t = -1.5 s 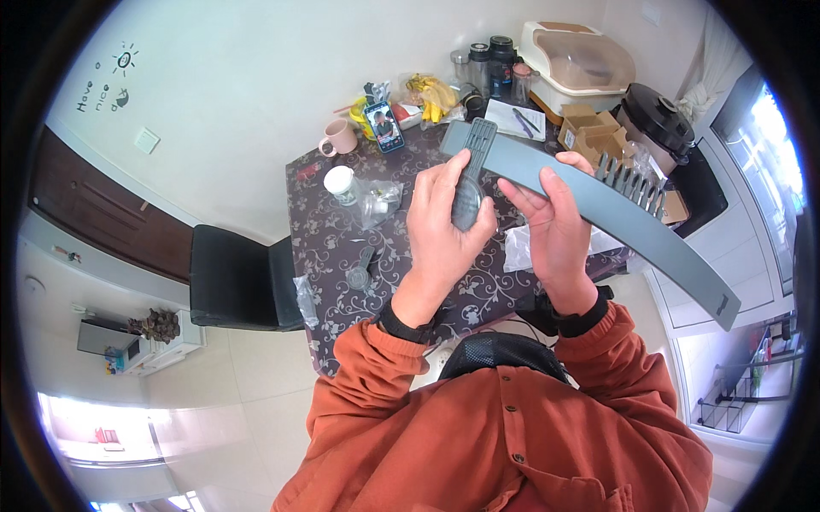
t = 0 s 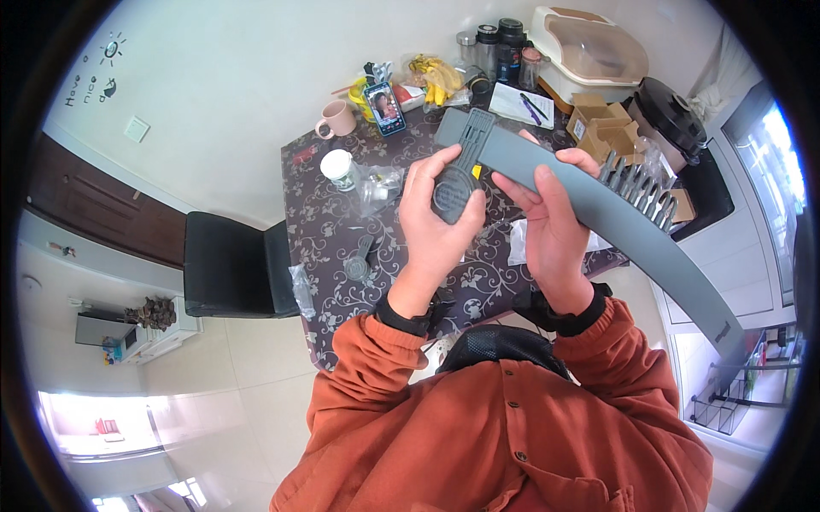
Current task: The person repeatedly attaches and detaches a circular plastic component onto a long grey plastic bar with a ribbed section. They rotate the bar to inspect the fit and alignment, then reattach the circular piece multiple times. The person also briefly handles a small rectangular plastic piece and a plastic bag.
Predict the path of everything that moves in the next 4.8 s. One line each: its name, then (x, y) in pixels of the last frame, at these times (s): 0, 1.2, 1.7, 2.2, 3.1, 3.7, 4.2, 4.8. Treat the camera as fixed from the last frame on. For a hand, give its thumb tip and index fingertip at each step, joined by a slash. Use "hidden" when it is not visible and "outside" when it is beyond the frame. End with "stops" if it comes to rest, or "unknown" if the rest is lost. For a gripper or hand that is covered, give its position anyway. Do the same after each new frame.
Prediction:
long grey plastic bar with ribbed hooks: (605, 211) (599, 218) (604, 222) (610, 213) (518, 216) (502, 226) (499, 235) (494, 236)
round grey plastic piece with tab: (459, 179) (458, 191) (461, 174) (444, 180) (396, 300) (395, 285) stops
left hand: (477, 198)/(453, 149) (471, 204)/(449, 158) (477, 189)/(462, 149) (409, 165)/(461, 160) (380, 290)/(407, 295) (376, 299)/(356, 302) (365, 285)/(350, 267) (386, 269)/(368, 250)
right hand: (543, 169)/(559, 146) (503, 169)/(513, 139) (509, 165)/(522, 135) (515, 160)/(524, 133) (468, 216)/(465, 198) (467, 232)/(465, 217) (468, 238)/(467, 225) (461, 243)/(460, 231)

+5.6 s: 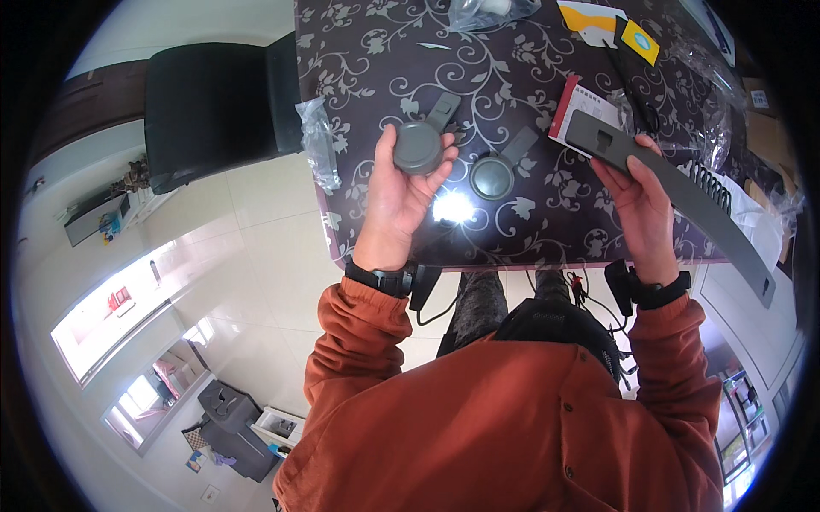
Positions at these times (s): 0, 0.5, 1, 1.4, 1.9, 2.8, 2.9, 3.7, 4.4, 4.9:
long grey plastic bar with ribbed hooks: (685, 195) (678, 194) (677, 196) (680, 200) (684, 205) (693, 208) (693, 208) hidden (689, 210) (689, 212)
round grey plastic piece with tab: (422, 141) (426, 141) (430, 140) (455, 149) (483, 126) (483, 126) (483, 126) (483, 126) (483, 126) (450, 147)
left hand: (385, 126)/(434, 129) (387, 123)/(441, 126) (394, 122)/(443, 128) (425, 138)/(438, 147) (450, 170)/(421, 146) (512, 199)/(486, 169) (513, 198)/(487, 169) (513, 205)/(491, 176) (497, 207)/(478, 160) (461, 168)/(428, 128)

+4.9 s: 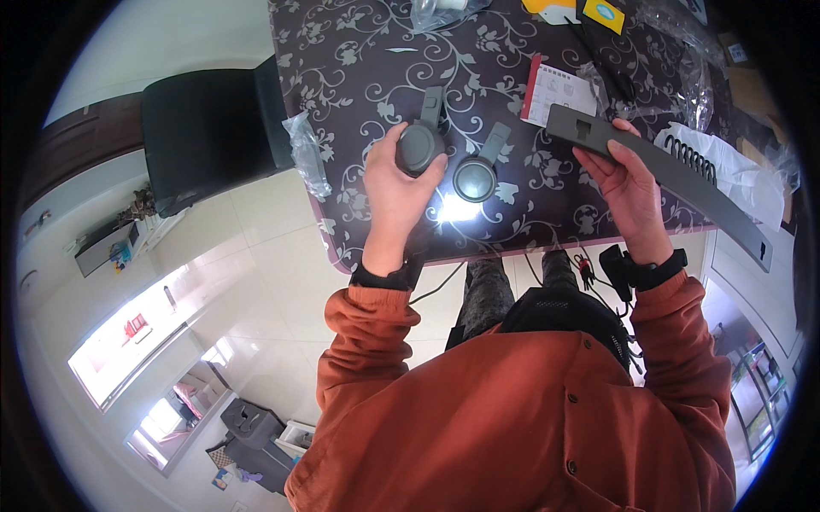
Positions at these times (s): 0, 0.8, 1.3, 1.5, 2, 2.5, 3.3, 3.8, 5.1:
long grey plastic bar with ribbed hooks: (675, 174) (674, 163) (671, 161) (671, 162) (681, 164) (719, 182) (751, 196) (793, 236) (793, 281)
round grey plastic piece with tab: (478, 173) (478, 173) (478, 173) (478, 173) (480, 170) (486, 178) (468, 191) (603, 218) (702, 169)
left hand: (441, 161)/(405, 128) (431, 154)/(409, 123) (438, 170)/(417, 133) (439, 173)/(420, 134) (487, 206)/(466, 160) (484, 196)/(480, 165) (428, 179)/(464, 159) (579, 211)/(582, 150) (713, 144)/(686, 122)
right hand: (616, 144)/(609, 120) (615, 134)/(607, 111) (614, 133)/(608, 112) (615, 133)/(609, 111) (623, 137)/(617, 113) (652, 139)/(647, 108) (678, 135)/(674, 91) (744, 155)/(745, 104) (752, 163)/(767, 123)

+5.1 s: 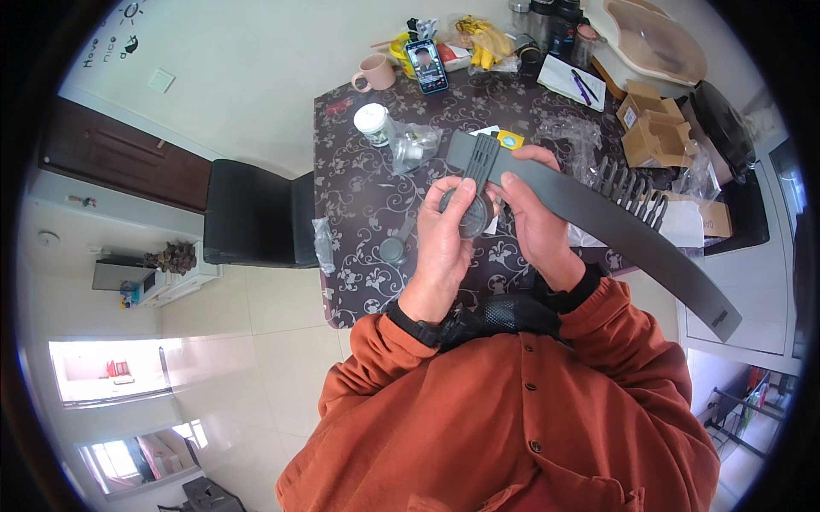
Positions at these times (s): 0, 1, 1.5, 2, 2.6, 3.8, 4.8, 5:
long grey plastic bar with ribbed hooks: (609, 220) (610, 229) (618, 222) (619, 211) (629, 198) stops
left hand: (464, 182)/(464, 182) (465, 188)/(470, 187) (473, 189)/(476, 190) (472, 187)/(474, 185) (484, 208)/(468, 175) (475, 200)/(463, 174) (477, 205)/(463, 180) (470, 203)/(459, 178)
right hand: (507, 179)/(513, 153) (507, 181)/(519, 155) (518, 179)/(530, 153) (519, 172)/(531, 147) (531, 161)/(541, 135) (540, 165)/(552, 137) stops

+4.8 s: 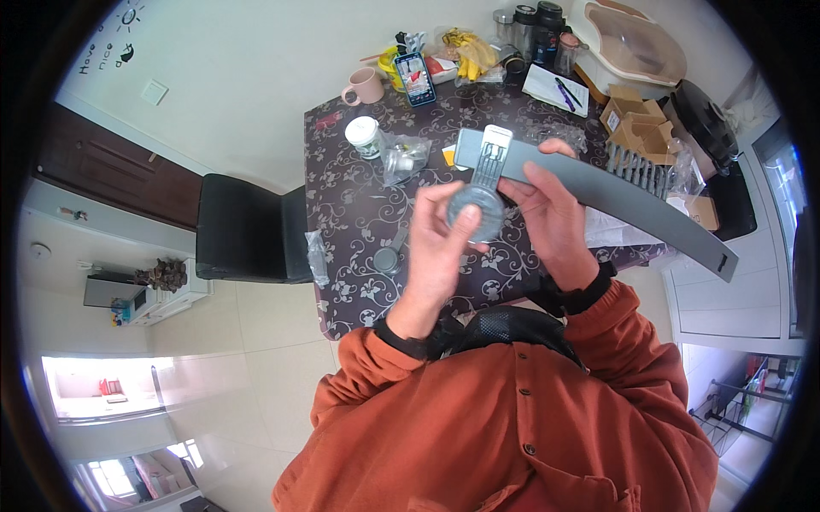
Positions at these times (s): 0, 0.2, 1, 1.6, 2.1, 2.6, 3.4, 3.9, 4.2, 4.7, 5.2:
long grey plastic bar with ribbed hooks: (618, 196) (617, 197) (600, 189) (603, 194) (604, 197) (606, 197) (610, 202) (610, 196) (611, 193) (612, 196) (614, 204)
round grey plastic piece with tab: (479, 198) (470, 198) (463, 201) (472, 196) (473, 190) (481, 192) (484, 197) (483, 198) (484, 197) (487, 189) (483, 196)
left hand: (472, 208)/(457, 185) (465, 206)/(453, 183) (435, 157)/(453, 156) (460, 159)/(465, 157) (467, 184)/(465, 169) (470, 182)/(469, 171) (475, 192)/(473, 182) (478, 193)/(474, 182) (477, 191)/(473, 182) (478, 181)/(476, 173) (471, 187)/(472, 178)
right hand: (529, 167)/(540, 143) (528, 169)/(539, 144) (506, 170)/(514, 145) (512, 167)/(518, 142) (516, 164)/(523, 138) (524, 162)/(532, 137) (526, 168)/(537, 146) (526, 168)/(539, 146) (526, 164)/(538, 141) (528, 161)/(542, 138) (526, 168)/(541, 145)

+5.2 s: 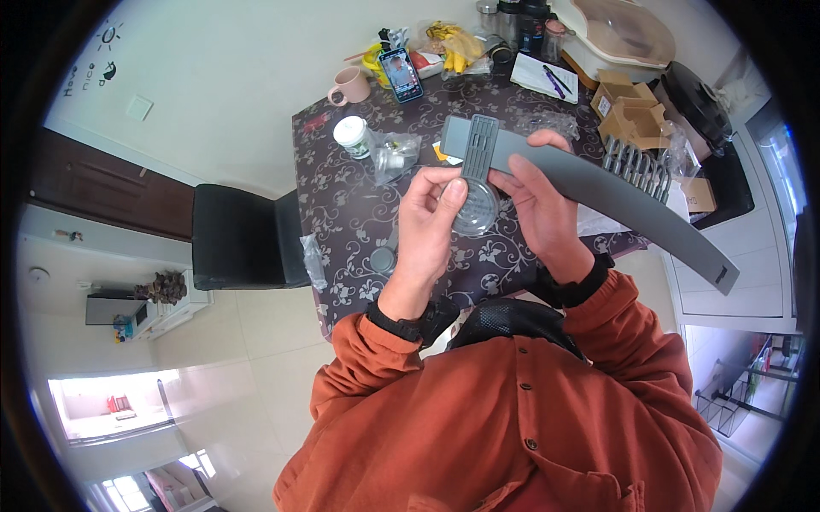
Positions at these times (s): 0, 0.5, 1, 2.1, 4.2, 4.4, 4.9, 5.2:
long grey plastic bar with ribbed hooks: (609, 193) (608, 196) (612, 201) (580, 222) (643, 161) (626, 142) (613, 155) (617, 168)
round grey plastic piece with tab: (474, 192) (452, 208) (434, 212) (418, 205) (427, 200) (431, 195) (449, 182) (475, 175)
left hand: (461, 184)/(462, 175) (434, 202)/(433, 188) (417, 207)/(423, 186) (403, 201)/(405, 181) (403, 184)/(427, 184) (408, 181)/(428, 179) (426, 161)/(441, 159) (467, 165)/(457, 142)
right hand: (516, 161)/(531, 136) (493, 162)/(504, 139) (504, 170)/(512, 147) (536, 150)/(520, 129) (528, 118)/(529, 103) (527, 120)/(530, 101) (527, 138)/(526, 116) (515, 144)/(517, 123)

